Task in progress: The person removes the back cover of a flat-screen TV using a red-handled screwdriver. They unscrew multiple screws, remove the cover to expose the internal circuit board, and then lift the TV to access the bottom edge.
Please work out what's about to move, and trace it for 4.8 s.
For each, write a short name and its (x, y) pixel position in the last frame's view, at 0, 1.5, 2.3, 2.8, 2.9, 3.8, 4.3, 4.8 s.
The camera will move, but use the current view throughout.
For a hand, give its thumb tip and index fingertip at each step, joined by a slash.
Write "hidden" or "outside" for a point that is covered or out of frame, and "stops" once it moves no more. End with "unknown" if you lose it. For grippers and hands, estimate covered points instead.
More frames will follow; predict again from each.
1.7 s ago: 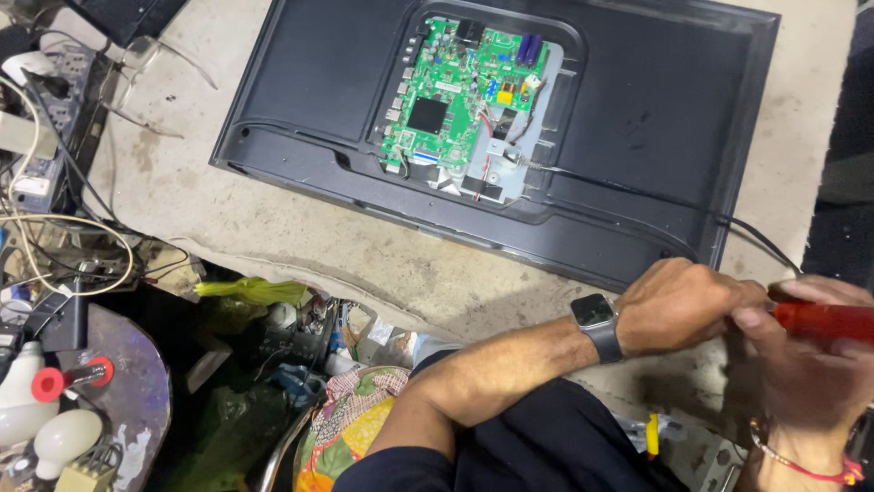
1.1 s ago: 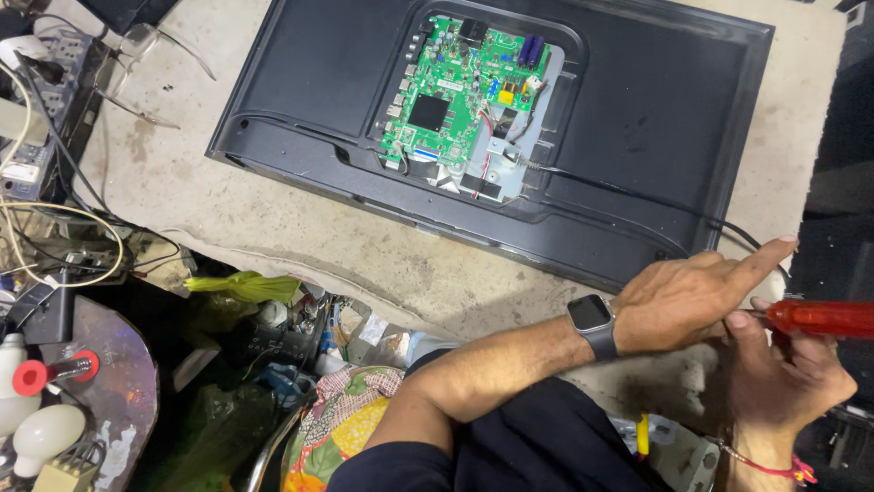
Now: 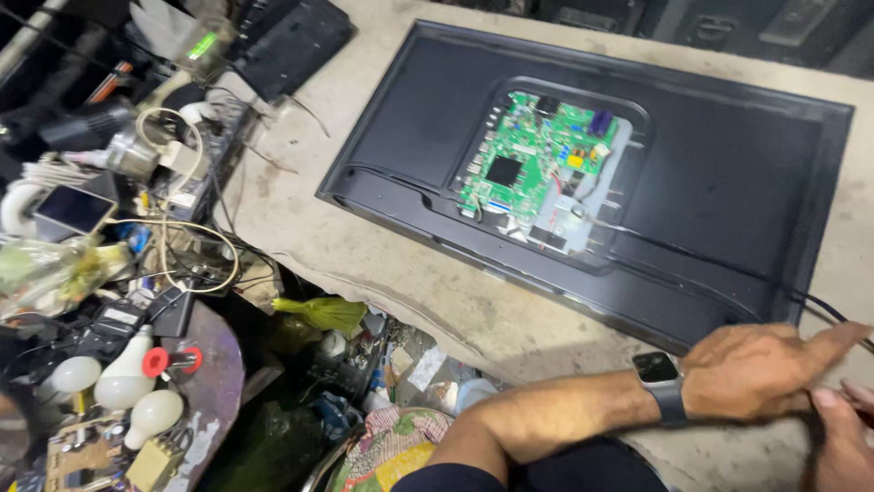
red-handled screwdriver: hidden outside outside outside (844, 379) outside outside (809, 371)
left hand: (809, 398)/(870, 319) (670, 272)/(680, 271) (655, 336)/(666, 286) (655, 333)/(663, 289) (659, 333)/(664, 286) (572, 228)/(566, 220) (677, 313)/(686, 289) (529, 254)/(528, 251)
right hand: (802, 373)/(830, 358) outside (823, 344)/(821, 324) (834, 368)/(775, 352) (870, 386)/(776, 352) (782, 334)/(804, 328) outside (813, 334)/(838, 324)

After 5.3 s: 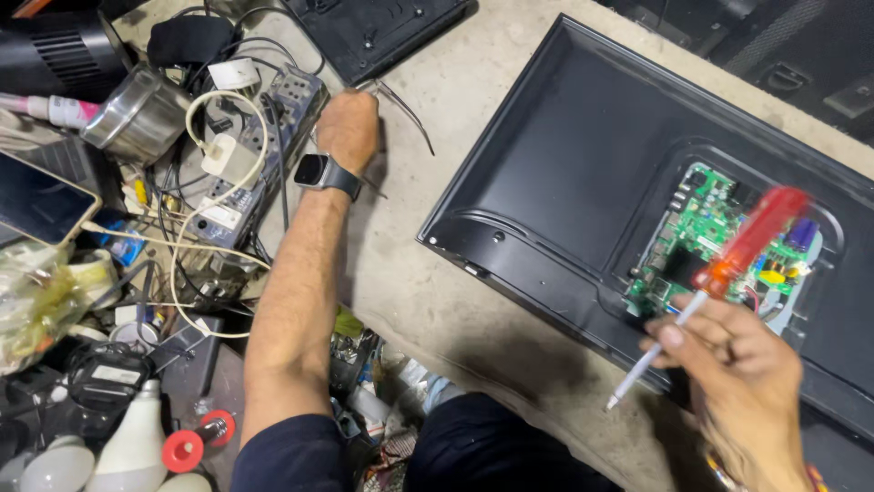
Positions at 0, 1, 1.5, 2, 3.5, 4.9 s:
red-handled screwdriver: (717, 280) (520, 58) stops
long black plastic TV speaker cover: (642, 358) (642, 358) (673, 377) (683, 391) (618, 356) (605, 365)
left hand: (360, 122)/(365, 116) (474, 196)/(466, 165) (549, 306)/(580, 236) (520, 288)/(561, 238) (858, 486)/outside outside
right hand: (676, 336)/(681, 311) (713, 322)/(744, 291) (676, 434)/(773, 386) (573, 304)/(587, 268) outside outside

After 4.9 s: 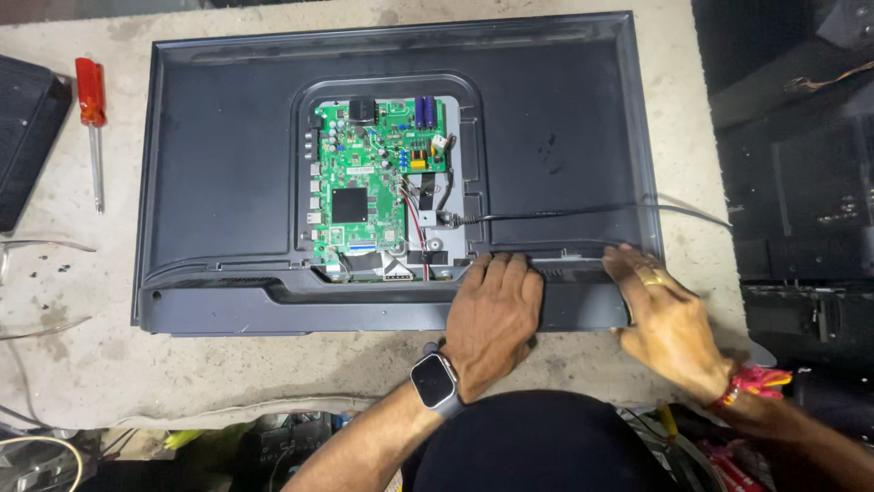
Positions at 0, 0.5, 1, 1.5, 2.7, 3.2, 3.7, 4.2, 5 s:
long black plastic TV speaker cover: (396, 312) (408, 312) (418, 295) (416, 307) stops
left hand: (524, 324)/(528, 271) (525, 298)/(528, 267) (514, 293)/(518, 252) (370, 268)/(370, 244) (313, 210)/(328, 179) (316, 208)/(328, 194) (249, 230)/(253, 212) (285, 272)/(287, 265) (281, 274)/(290, 271)
right hand: (626, 318)/(617, 254) (619, 311)/(613, 256) (527, 251)/(524, 219) (394, 186)/(418, 193) (413, 246)/(398, 230) (415, 246)/(406, 237) (334, 257)/(343, 241) (314, 260)/(322, 259) (333, 261)/(333, 257)

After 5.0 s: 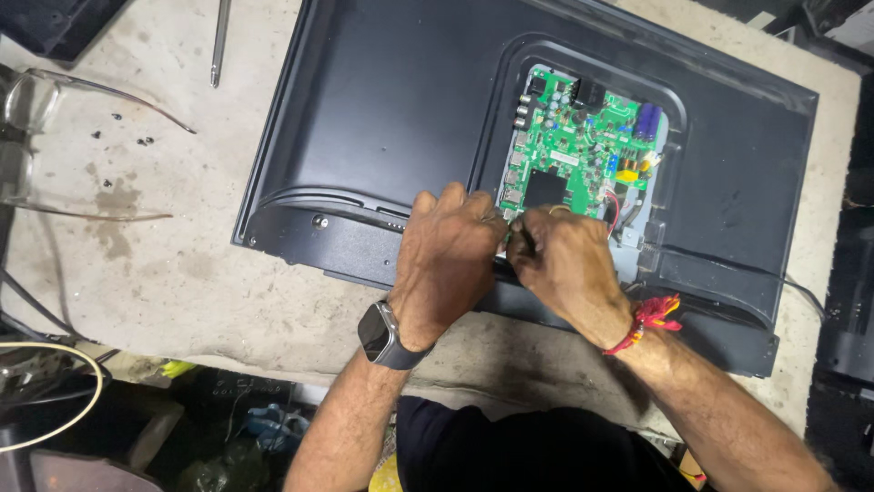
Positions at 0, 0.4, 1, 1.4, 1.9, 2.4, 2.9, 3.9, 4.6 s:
long black plastic TV speaker cover: (503, 295) (503, 295) (522, 295) (519, 280) (528, 287) (520, 292) (527, 309) (527, 261) (515, 240)
left hand: (470, 246)/(485, 248) (489, 241)/(491, 239) (340, 265)/(363, 212) (349, 276)/(368, 206) (336, 283)/(367, 216) (336, 276)/(370, 216) (338, 287)/(364, 232) (301, 287)/(300, 188) (281, 243)/(279, 197)
right hand: (516, 247)/(524, 243) (535, 266)/(538, 235) (644, 348)/(659, 299) (646, 347)/(673, 280) (663, 348)/(672, 284) (654, 353)/(675, 292) (650, 363)/(677, 305) (626, 341)/(662, 249) (384, 282)/(379, 200)

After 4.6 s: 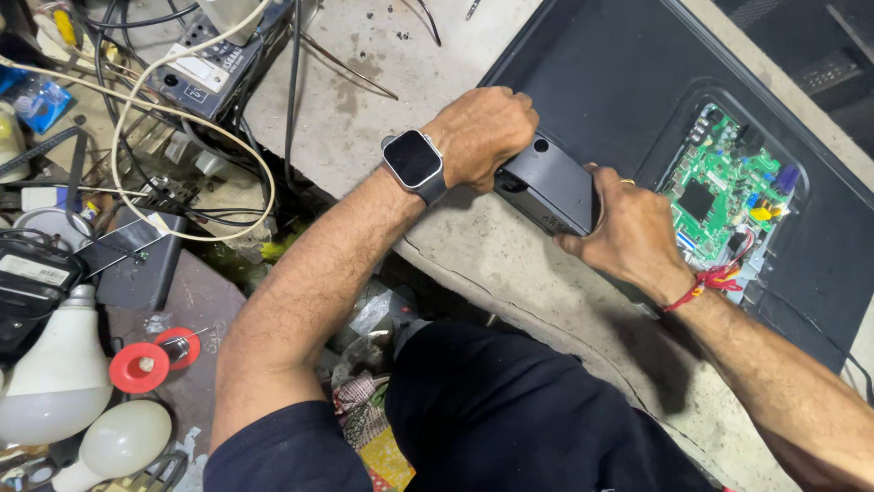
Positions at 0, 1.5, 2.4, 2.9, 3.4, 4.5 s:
long black plastic TV speaker cover: (642, 267) (666, 299) (667, 309) (665, 294) (672, 311) (743, 367)
left hand: (479, 173)/(508, 134) (565, 242)/(621, 192) (577, 237)/(608, 202) (565, 241)/(612, 196) (569, 236)/(594, 189) (819, 435)/(861, 422)
right hand: (559, 241)/(592, 172) (755, 422)/(825, 400) (776, 420)/(829, 408) (783, 444)/(813, 391) (779, 443)/(795, 384) (797, 477)/outside

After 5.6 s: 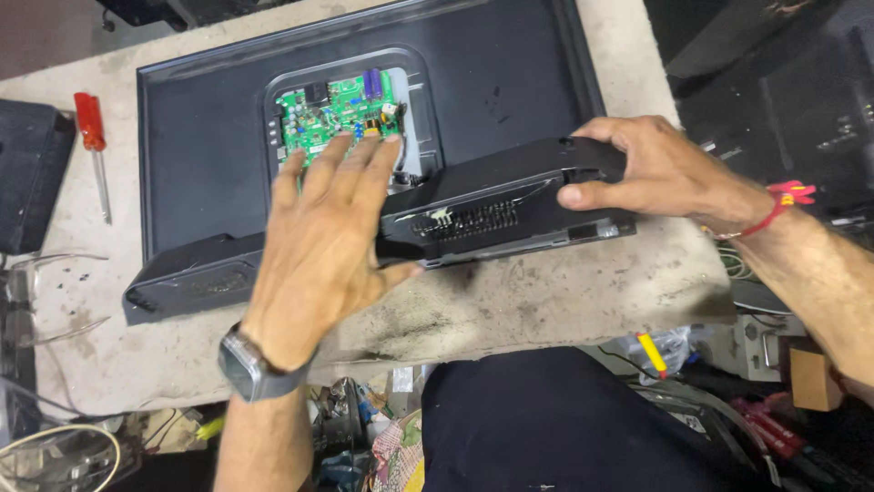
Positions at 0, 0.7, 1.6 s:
long black plastic TV speaker cover: (389, 232) (365, 265) (335, 216)
left hand: (412, 276)/(385, 139) (249, 328)/(218, 258) (225, 270)/(214, 213)
right hand: (565, 204)/(567, 156) (611, 210)/(594, 168) (642, 213)/(636, 216)

